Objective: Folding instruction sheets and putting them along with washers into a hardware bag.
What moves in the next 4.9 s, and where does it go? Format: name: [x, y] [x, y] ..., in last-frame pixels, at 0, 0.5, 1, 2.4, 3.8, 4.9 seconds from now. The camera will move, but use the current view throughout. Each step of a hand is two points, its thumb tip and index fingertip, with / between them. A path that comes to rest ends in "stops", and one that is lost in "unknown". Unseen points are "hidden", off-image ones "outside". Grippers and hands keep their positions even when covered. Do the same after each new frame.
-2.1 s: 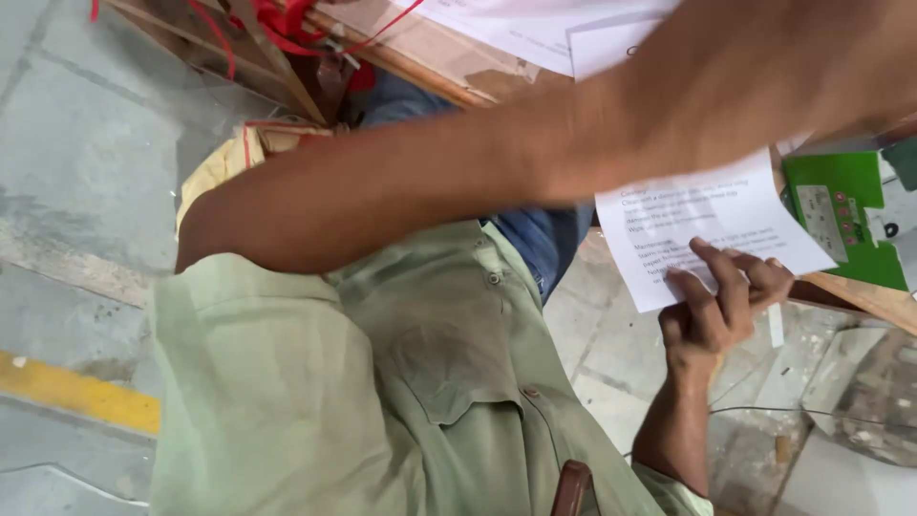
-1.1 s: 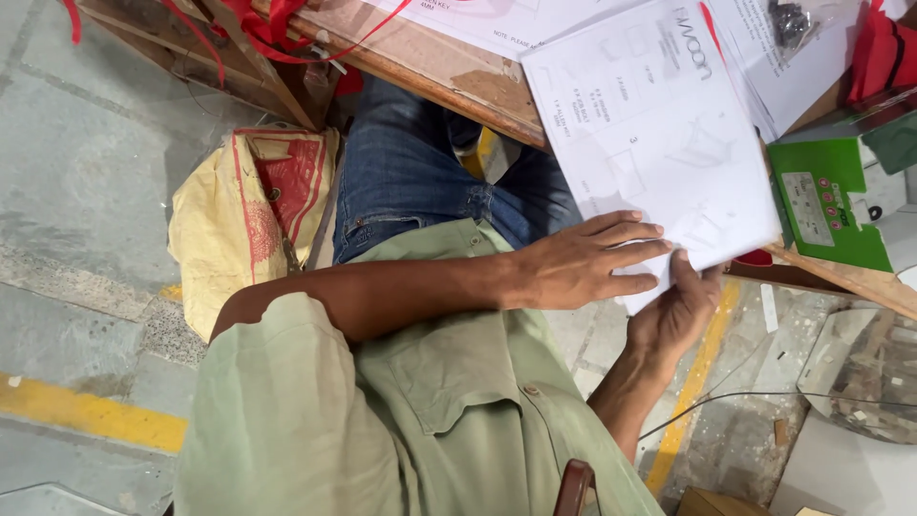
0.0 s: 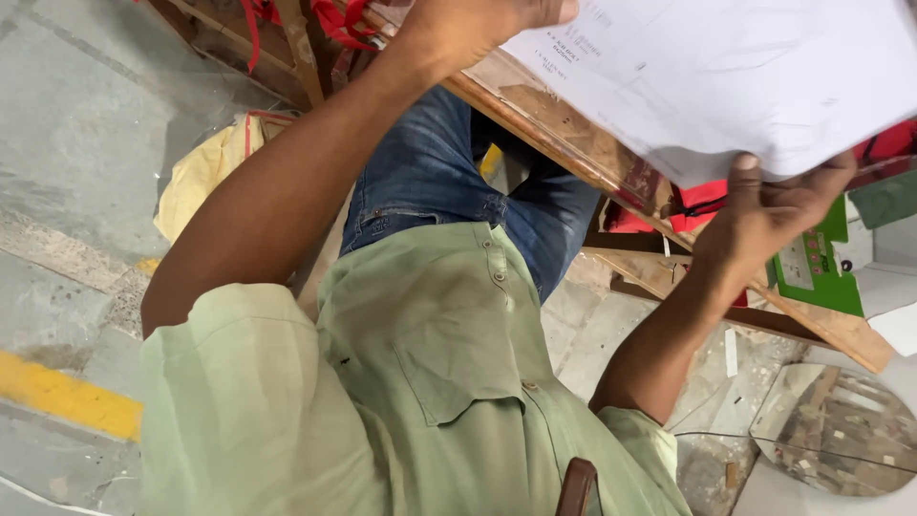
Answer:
white instruction sheets: [724, 72] [690, 86] [717, 83] [716, 84] [695, 135] [616, 89]
right hand: [743, 154]/[829, 129] [722, 157]/[772, 149] [724, 162]/[775, 144] [635, 188]/[683, 158] [810, 147]/[776, 167] [647, 228]/[647, 241]

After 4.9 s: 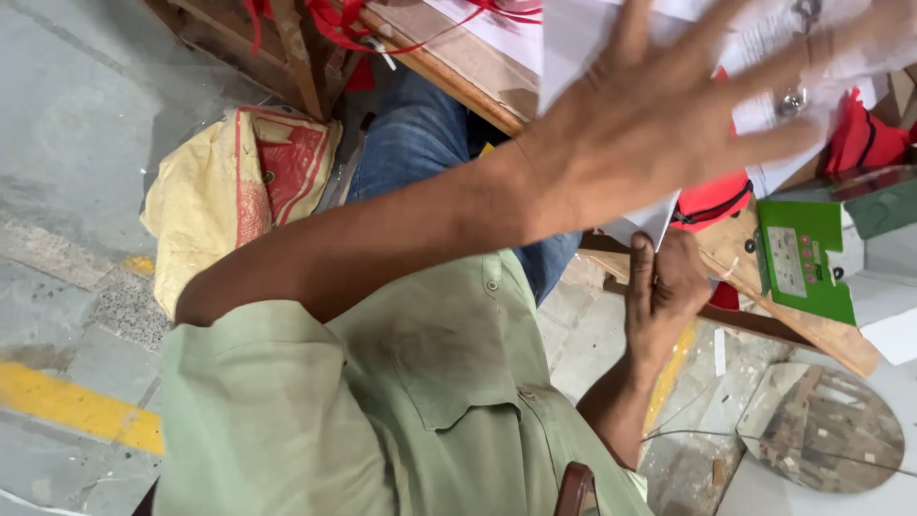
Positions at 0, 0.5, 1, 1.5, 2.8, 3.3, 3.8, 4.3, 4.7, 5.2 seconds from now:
white instruction sheets: [616, 93] [717, 185] [667, 146] [675, 226] [675, 240] [671, 245] [673, 244] [665, 254] [661, 253] [651, 260]
left hand: [747, 121]/[818, 74] [672, 145]/[634, 160] [624, 133]/[629, 130] [655, 197]/[664, 197] [654, 232]/[676, 184] [645, 239]/[669, 192] [656, 243]/[680, 194] [660, 243]/[700, 199] [630, 253]/[626, 220] [651, 242]/[689, 173]
right hand: [645, 234]/[645, 247] [702, 222]/[724, 203] [608, 259]/[635, 222] [720, 217]/[753, 170] [740, 192]/[746, 197] [744, 215]/[762, 217] [742, 204]/[744, 209] [743, 221]/[743, 222] [724, 212]/[728, 221] [743, 229]/[742, 231]

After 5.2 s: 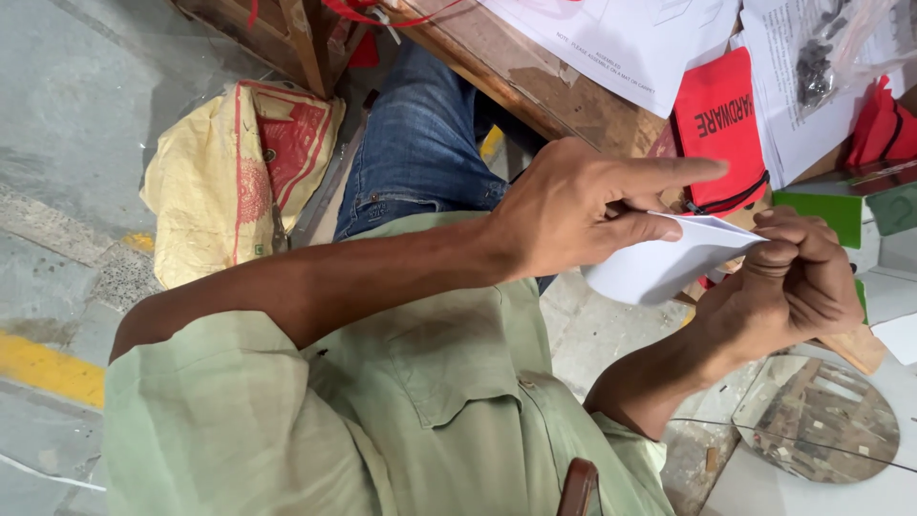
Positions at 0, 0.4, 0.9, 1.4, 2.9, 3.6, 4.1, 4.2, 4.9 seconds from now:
white instruction sheets: [671, 258] [638, 274] [675, 262] [622, 288] [796, 281] [749, 223] [762, 239] [763, 237] [771, 219]
red HARDWARE zip pouch: [719, 129] [719, 129] [719, 129] [719, 129] [728, 135] [753, 128] [753, 129] [750, 134] [759, 149]
left hand: [673, 240]/[718, 169] [679, 253]/[717, 198] [647, 230]/[664, 215] [648, 248]/[682, 172] [744, 179]/[760, 165] [789, 162]/[795, 142] [743, 186]/[756, 175] [739, 195]/[749, 182] [744, 216]/[754, 200]
right hand: [769, 228]/[767, 230] [723, 230]/[721, 239] [789, 207]/[782, 234] [665, 259]/[659, 236] [778, 306]/[773, 299] [743, 253]/[750, 228] [763, 235]/[742, 227] [763, 231]/[745, 222] [738, 218]/[726, 214]

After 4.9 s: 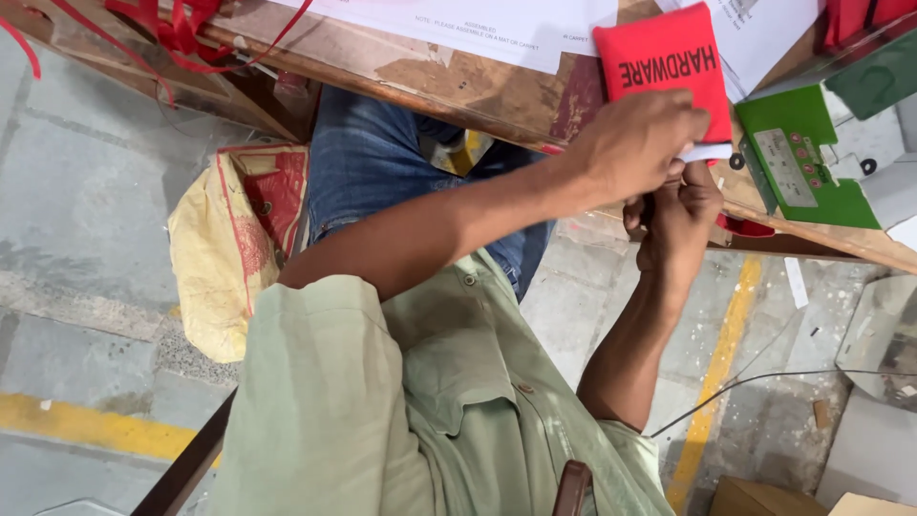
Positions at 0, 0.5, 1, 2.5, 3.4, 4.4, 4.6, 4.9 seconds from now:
white instruction sheets: [704, 151] [673, 143] hidden hidden hidden hidden hidden hidden
red HARDWARE zip pouch: [665, 77] [659, 78] [652, 86] [638, 84] [643, 90] [637, 94] [674, 111] [632, 100]
left hand: [681, 154]/[688, 134] [635, 133]/[683, 110] [634, 182]/[599, 148] [571, 172]/[570, 161] [569, 164]/[568, 154] [581, 161]/[589, 151] [581, 150]/[579, 144] [581, 160]/[612, 131]
right hand: [667, 159]/[654, 158] [659, 166]/[678, 173] [682, 148]/[727, 130] [606, 159]/[609, 146] [610, 151]/[610, 148] [649, 157]/[647, 142] [749, 159]/[738, 152] [658, 155]/[651, 153]

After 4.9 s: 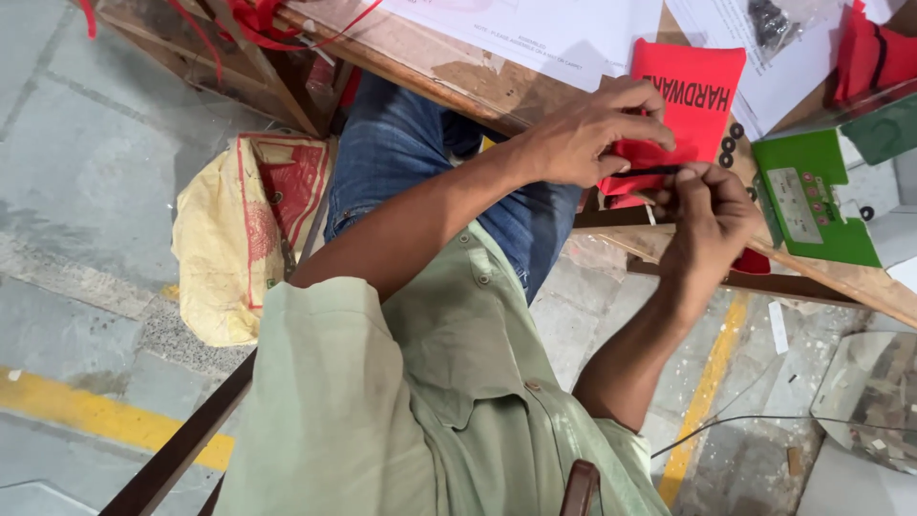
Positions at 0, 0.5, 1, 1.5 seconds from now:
left hand: [619, 170]/[655, 144] [630, 179]/[657, 156] [689, 174]/[698, 156] [684, 182]/[687, 161]
right hand: [695, 171]/[688, 168] [664, 179]/[666, 179] [661, 196]/[658, 204] [622, 188]/[625, 196]

